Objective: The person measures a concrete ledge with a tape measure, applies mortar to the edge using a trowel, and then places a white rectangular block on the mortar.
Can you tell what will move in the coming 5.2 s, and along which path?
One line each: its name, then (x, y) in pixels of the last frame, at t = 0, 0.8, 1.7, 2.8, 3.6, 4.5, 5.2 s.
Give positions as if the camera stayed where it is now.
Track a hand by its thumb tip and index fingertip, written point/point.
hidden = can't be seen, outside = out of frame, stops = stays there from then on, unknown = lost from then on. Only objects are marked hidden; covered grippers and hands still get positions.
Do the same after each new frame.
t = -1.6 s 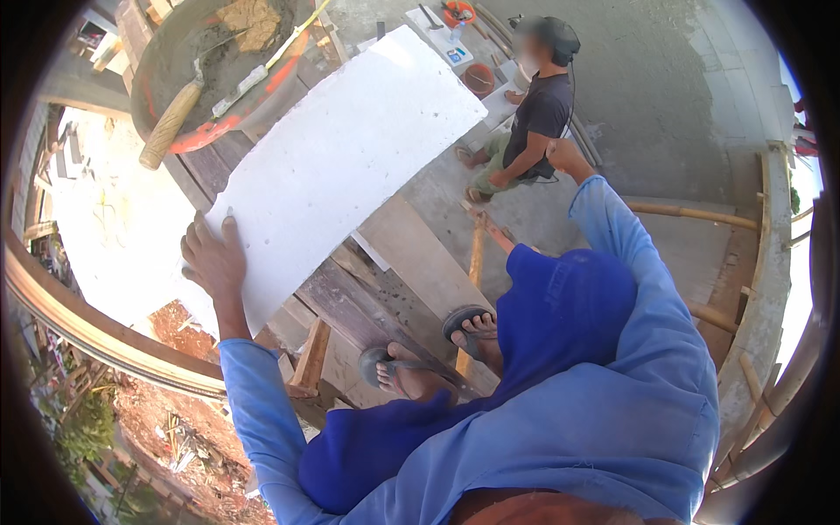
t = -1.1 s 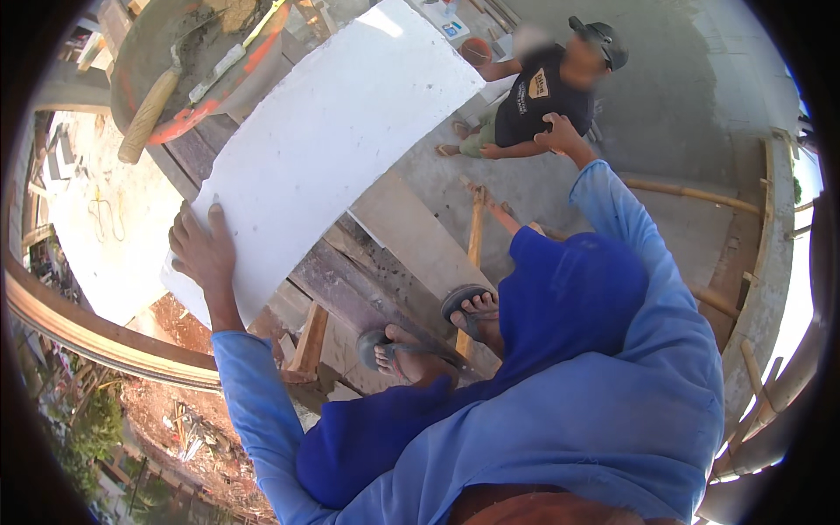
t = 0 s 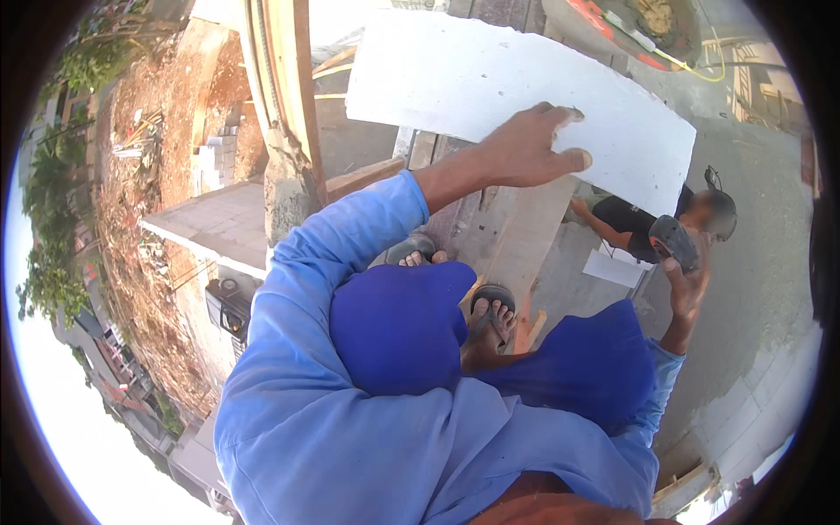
black and orange tape measure: (673, 244) (333, 218) (328, 283) (310, 121) (301, 112) (285, 113) (298, 117)
left hand: (582, 161)/(571, 120) (303, 233)/(332, 191) (326, 288)/(330, 257) (299, 358)/(297, 359) (283, 336)/(289, 328) (283, 319)/(289, 310) (281, 331)/(289, 322)
right hand: (668, 257)/(677, 228) (349, 247)/(315, 185) (324, 303)/(286, 252) (362, 97)/(338, 97) (329, 104)/(307, 92) (311, 100)/(292, 89) (296, 128)/(292, 121)

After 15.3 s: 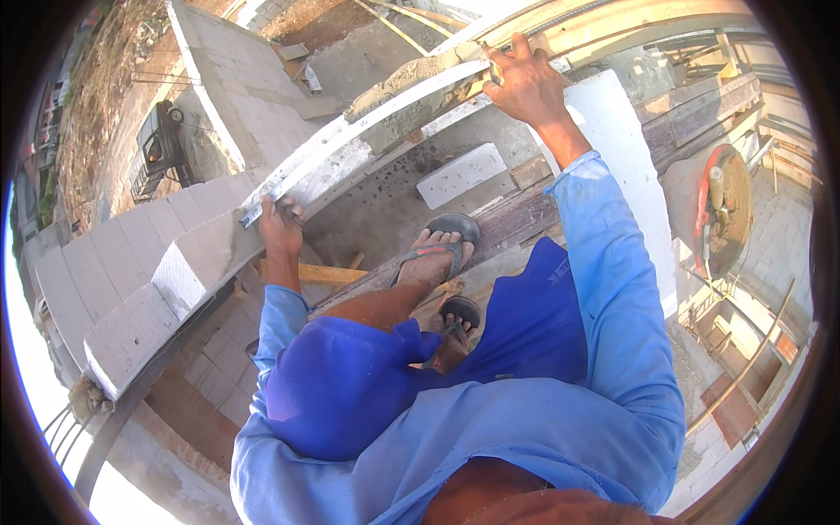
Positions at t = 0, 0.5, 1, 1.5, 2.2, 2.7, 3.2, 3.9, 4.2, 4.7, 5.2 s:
black and orange tape measure: (499, 70) (504, 71) (495, 66) (497, 56) (543, 36) stops
left hand: (263, 196)/(279, 191) (266, 194)/(281, 190) (254, 195)/(274, 191) (215, 214)/(239, 205) (207, 214)/(227, 204) (207, 212)/(228, 201) (207, 212)/(232, 201) (209, 211)/(231, 198) (207, 210)/(229, 199) (206, 210)/(228, 199) (210, 206)/(235, 198)
right hand: (492, 81)/(488, 52) (497, 82)/(493, 52) (497, 74)/(489, 45) (498, 63)/(491, 34) (539, 49)/(536, 18) stops

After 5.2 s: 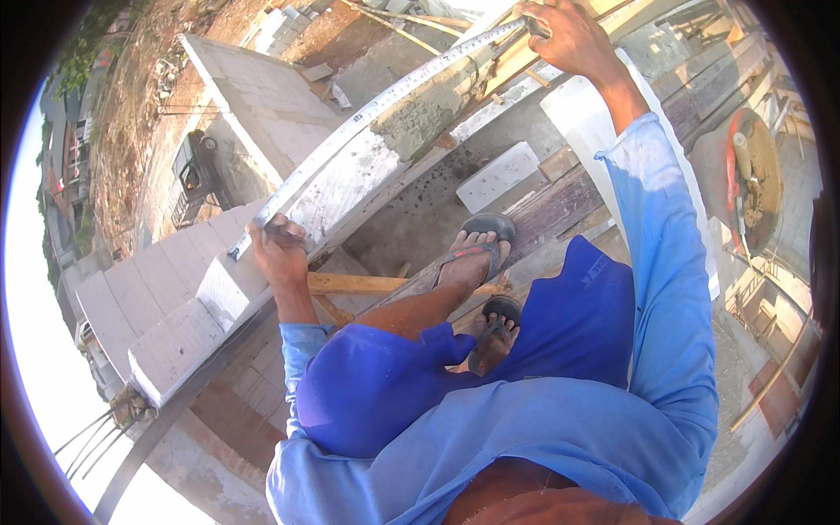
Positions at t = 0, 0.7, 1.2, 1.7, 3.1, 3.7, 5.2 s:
black and orange tape measure: (537, 26) (496, 197) (507, 193) (489, 188) (557, 215) (571, 215) (594, 257)
left hand: (248, 224)/(272, 214) (438, 168)/(439, 183) (479, 189)/(470, 192) (493, 181)/(496, 165) (554, 241)/(558, 201) (587, 211)/(581, 199) (586, 222)/(571, 228)
right hand: (538, 40)/(532, 7) (480, 201)/(472, 177) (493, 197)/(491, 165) (492, 220)/(480, 160) (617, 218)/(621, 184) (562, 248)/(578, 182) (580, 286)/(601, 238)

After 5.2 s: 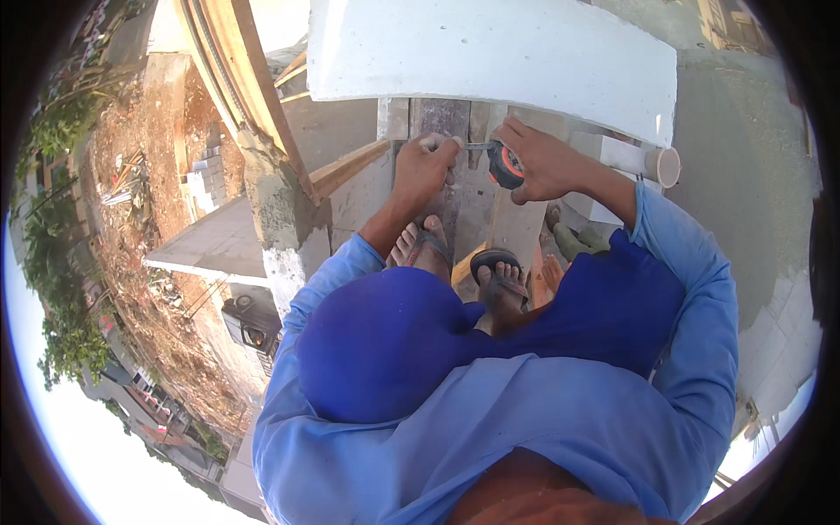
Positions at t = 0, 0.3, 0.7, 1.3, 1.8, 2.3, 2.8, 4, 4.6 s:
black and orange tape measure: (505, 164) (513, 169) (540, 147) (543, 145) (540, 147) (547, 146) stops
left hand: (463, 145)/(459, 163) (497, 169)/(485, 168) (488, 137)/(486, 128) outside outside outside outside outside outside
right hand: (523, 198)/(500, 138) (530, 202)/(516, 152) (547, 171)/(539, 141) (552, 175)/(539, 130) (548, 174)/(538, 133) outside outside outside outside

